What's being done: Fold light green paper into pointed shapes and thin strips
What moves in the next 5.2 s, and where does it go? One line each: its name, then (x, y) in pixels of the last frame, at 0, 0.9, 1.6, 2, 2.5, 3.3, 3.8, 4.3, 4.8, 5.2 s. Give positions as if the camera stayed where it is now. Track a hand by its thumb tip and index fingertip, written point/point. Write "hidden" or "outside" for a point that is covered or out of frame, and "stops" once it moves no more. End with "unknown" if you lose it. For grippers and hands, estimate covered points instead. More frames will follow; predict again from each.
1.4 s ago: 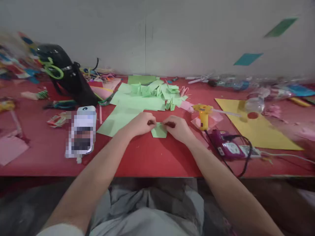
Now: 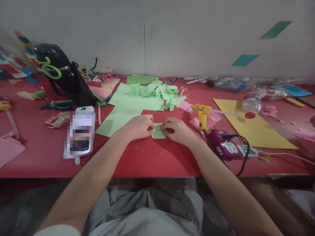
small folded light green paper: (158, 131) (158, 133) (161, 125) (159, 122) (164, 119) (159, 123) stops
left hand: (151, 130)/(150, 134) (157, 127)/(155, 127) (160, 121)/(157, 125) (155, 119)/(156, 123) (159, 121)/(159, 121) (156, 126)/(157, 130) (156, 124)/(154, 126) (155, 125)/(157, 128) (154, 134)/(158, 132) (153, 135)/(159, 130)
right hand: (166, 129)/(161, 131) (162, 127)/(163, 128) (163, 120)/(163, 124) (164, 120)/(164, 124) (164, 121)/(166, 113) (164, 128)/(162, 131) (163, 127)/(165, 129) (165, 128)/(161, 131) (172, 139)/(160, 130) (172, 139)/(160, 130)

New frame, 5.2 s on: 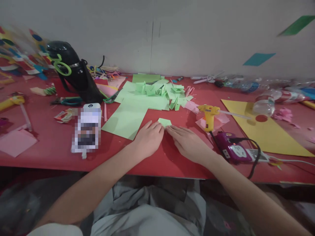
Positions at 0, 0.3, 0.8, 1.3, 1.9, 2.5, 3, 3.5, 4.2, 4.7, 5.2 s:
left hand: (158, 134)/(163, 130) (159, 132)/(162, 132) (162, 126)/(161, 128) (162, 123)/(164, 121) (161, 124)/(164, 122) (159, 123)/(160, 122) (163, 127)/(163, 124) (166, 130)/(172, 118) (165, 121)/(167, 118) stops
right hand: (176, 139)/(164, 129) (176, 138)/(164, 129) (173, 121)/(172, 113) (167, 121)/(170, 132) (168, 125)/(174, 131) (169, 124)/(173, 131) (170, 122)/(173, 127) (168, 126)/(163, 125) (167, 123)/(166, 121) (168, 123)/(168, 123) (168, 123)/(168, 123)

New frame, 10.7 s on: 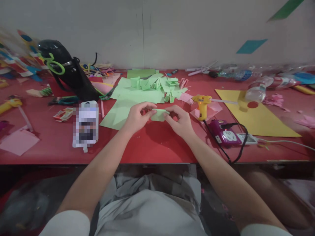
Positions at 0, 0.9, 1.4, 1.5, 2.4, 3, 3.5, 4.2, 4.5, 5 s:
small folded light green paper: (159, 115) (158, 111) (159, 111) (160, 112) (161, 118) (162, 120) (160, 124) (160, 125) (159, 126) (162, 121)
left hand: (157, 111)/(156, 109) (164, 120)/(159, 117) (160, 120)/(159, 117) (159, 120)/(160, 117) (160, 113)/(161, 114) (161, 114)/(159, 116) (159, 117)/(158, 119) (160, 119)/(158, 121) (158, 120)/(154, 123) (158, 120)/(156, 116)
right hand: (164, 114)/(164, 113) (161, 114)/(161, 120) (161, 115)/(158, 117) (162, 115)/(158, 116) (166, 114)/(163, 114) (163, 116)/(162, 115) (161, 117)/(161, 119) (161, 117)/(161, 121) (161, 119)/(160, 122) (165, 113)/(164, 116)

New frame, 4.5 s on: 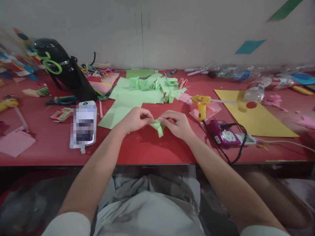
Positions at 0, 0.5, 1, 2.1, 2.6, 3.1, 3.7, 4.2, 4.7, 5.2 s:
small folded light green paper: (158, 127) (161, 122) (160, 122) (155, 115) (157, 117) (159, 119) (160, 117) (159, 118) (159, 118) (158, 116)
left hand: (157, 121)/(153, 123) (157, 120)/(155, 117) (155, 117)/(153, 118) (156, 110)/(155, 112) (157, 115)/(158, 116) (159, 116)/(160, 116) (157, 114)/(154, 114) (156, 113)/(152, 111) (157, 111)/(155, 115) (156, 112)/(154, 115)
right hand: (159, 119)/(159, 123) (164, 114)/(163, 117) (164, 114)/(162, 117) (163, 116)/(163, 112) (161, 117)/(161, 117) (162, 116)/(163, 116) (165, 113)/(166, 114) (163, 114)/(166, 114) (164, 113)/(168, 108) (163, 113)/(162, 109)

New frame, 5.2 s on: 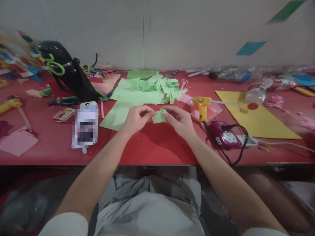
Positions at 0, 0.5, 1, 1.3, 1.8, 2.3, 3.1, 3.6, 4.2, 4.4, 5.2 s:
small folded light green paper: (159, 117) (157, 123) (156, 123) (158, 122) (157, 120) (155, 119) (156, 118) (157, 115) (152, 113) (151, 112) (154, 108)
left hand: (156, 113)/(155, 115) (161, 115)/(158, 118) (158, 114)/(155, 117) (160, 114)/(157, 116) (156, 112)/(155, 116) (155, 112)/(152, 116) (157, 111)/(154, 116) (156, 113)/(154, 116) (152, 111)/(147, 116) (151, 110)/(150, 111) (151, 120)/(152, 97)
right hand: (164, 114)/(163, 110) (158, 119)/(159, 120) (159, 118)/(160, 121) (160, 117)/(161, 121) (161, 115)/(164, 122) (159, 117)/(162, 123) (160, 116)/(162, 122) (161, 114)/(162, 119) (161, 119)/(177, 129) (162, 131)/(178, 139) (149, 114)/(158, 116)

